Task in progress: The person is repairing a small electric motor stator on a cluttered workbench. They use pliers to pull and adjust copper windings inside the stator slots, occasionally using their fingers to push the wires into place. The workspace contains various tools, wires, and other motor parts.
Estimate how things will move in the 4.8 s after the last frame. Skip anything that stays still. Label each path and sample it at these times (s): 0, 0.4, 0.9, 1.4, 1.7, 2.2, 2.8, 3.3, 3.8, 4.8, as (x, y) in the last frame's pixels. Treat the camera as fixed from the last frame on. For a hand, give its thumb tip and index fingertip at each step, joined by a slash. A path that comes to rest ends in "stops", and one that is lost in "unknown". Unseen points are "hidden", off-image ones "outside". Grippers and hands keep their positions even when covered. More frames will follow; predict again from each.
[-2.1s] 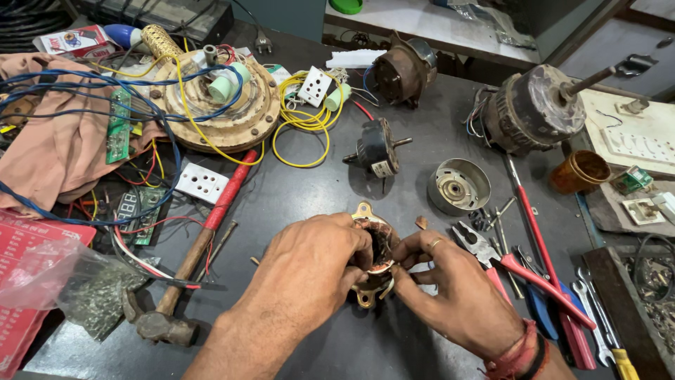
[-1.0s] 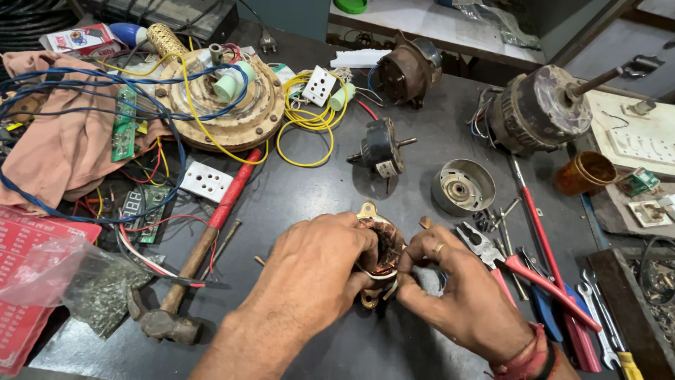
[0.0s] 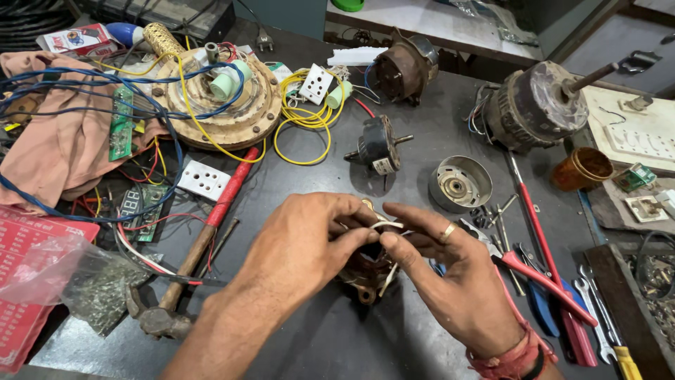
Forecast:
short white insulation sleeve: (387, 224) (375, 230) (378, 220) (431, 221) (417, 294) stops
left hand: (368, 235)/(369, 216) (343, 238)/(344, 209) (354, 247)/(353, 224) (358, 247)/(356, 228) (359, 248)/(361, 227) (363, 252)/(361, 237) (372, 246)/(372, 228) (368, 241)/(365, 232) (368, 243)/(367, 232) (377, 237)/(368, 230)
right hand: (391, 247)/(390, 212) (399, 235)/(393, 218) (408, 228)/(400, 208) (443, 225)/(440, 215) (400, 238)/(396, 216) (388, 242)/(381, 231) (389, 239)/(385, 232) (403, 234)/(393, 222) (397, 231)/(390, 234) (406, 236)/(399, 225)

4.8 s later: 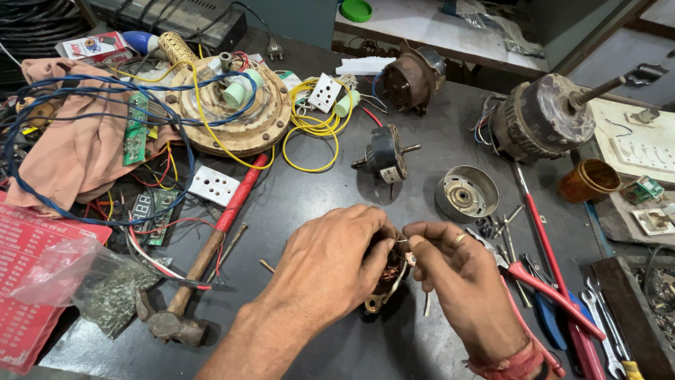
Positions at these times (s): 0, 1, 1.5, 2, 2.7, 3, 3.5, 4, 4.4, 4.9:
right hand: (415, 245)/(408, 234) (420, 239)/(411, 241) (412, 246)/(405, 249) (411, 244)/(404, 244) (410, 254)/(409, 247) (412, 247)/(413, 240) (415, 245)/(404, 254) (415, 245)/(408, 243) (416, 251)/(409, 250) (414, 251)/(406, 244)

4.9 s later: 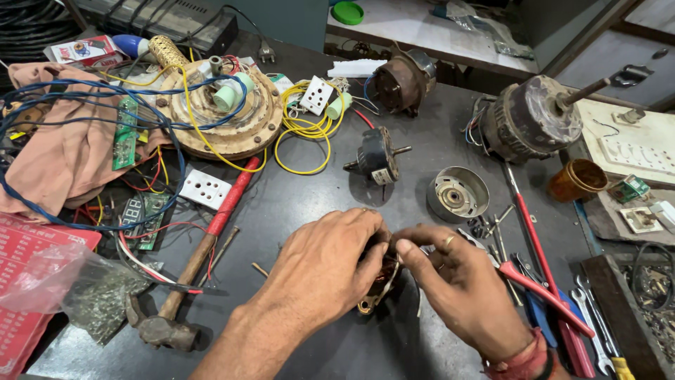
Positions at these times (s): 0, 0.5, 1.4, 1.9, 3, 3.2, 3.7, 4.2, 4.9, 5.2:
thin bent copper wire scrap: hidden hidden hidden hidden (388, 186) (364, 155) (301, 243) hidden hidden hidden
left hand: (382, 249)/(373, 238) (385, 248)/(376, 239) (385, 247)/(377, 238) (384, 246)/(376, 237) (385, 203)/(384, 190) (353, 168)/(354, 150) (280, 244)/(269, 210) (325, 246)/(340, 218) (364, 260)/(367, 228) (374, 247)/(375, 236)
right hand: (404, 252)/(396, 245) (404, 247)/(398, 247) (438, 243)/(445, 250) (403, 250)/(399, 241) (405, 244)/(402, 230) (406, 244)/(400, 232) (409, 249)/(401, 231) (413, 244)/(405, 231) stops

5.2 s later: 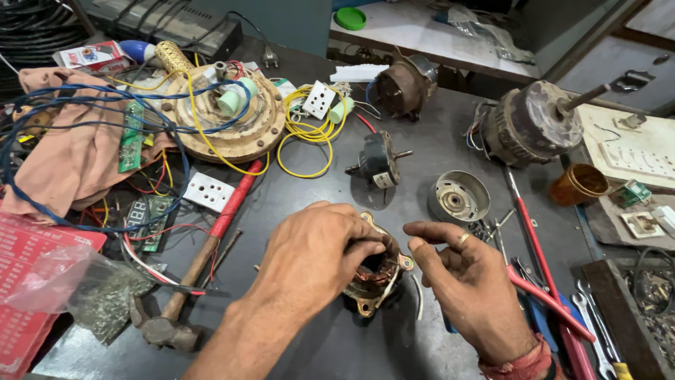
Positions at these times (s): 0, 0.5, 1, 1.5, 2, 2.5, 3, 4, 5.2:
left hand: (375, 250)/(376, 239) (374, 237)/(373, 225) (367, 220)/(358, 210) (363, 287)/(363, 265) (365, 283)/(365, 267) (368, 281)/(368, 263) (363, 280)/(364, 264) (368, 283)/(362, 266) (371, 280)/(365, 266)
right hand: (415, 248)/(407, 235) (376, 302)/(369, 277) (376, 291)/(371, 275) (386, 283)/(380, 270) (405, 265)/(399, 252) (389, 278)/(383, 268) (389, 273)/(384, 276) (390, 271)/(381, 267) (385, 269)/(376, 272)

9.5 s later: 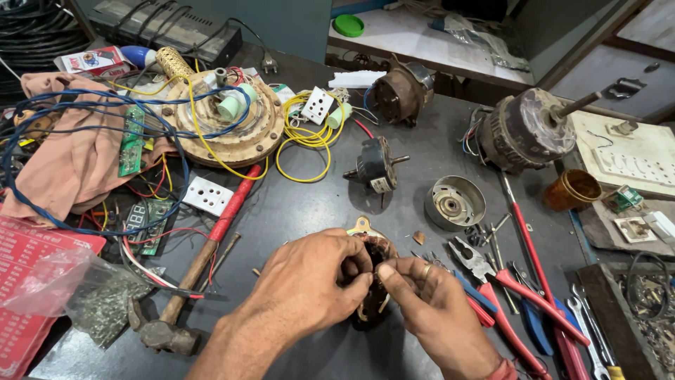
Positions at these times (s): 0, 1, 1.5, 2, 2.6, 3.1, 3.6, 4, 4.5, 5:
short white insulation sleeve: (384, 302) (384, 302) (384, 302) (384, 302) (384, 302) (384, 302) (384, 302) (384, 302) (384, 302) (392, 287)
left hand: (366, 282)/(361, 269) (361, 284)/(358, 272) (361, 284)/(358, 272) (363, 283)/(357, 277) (364, 283)/(355, 276) (359, 283)/(356, 273) (360, 282)/(356, 271) (356, 281)/(350, 268) (342, 235)/(332, 223) (353, 254)/(340, 239)
right hand: (385, 275)/(380, 274) (383, 282)/(384, 273) (385, 285)/(383, 268) (383, 280)/(379, 272) (387, 277)/(379, 276) (404, 268)/(398, 261) (428, 264)/(435, 252) (410, 292)/(413, 278) (401, 288)/(404, 282) (377, 310)/(390, 312)

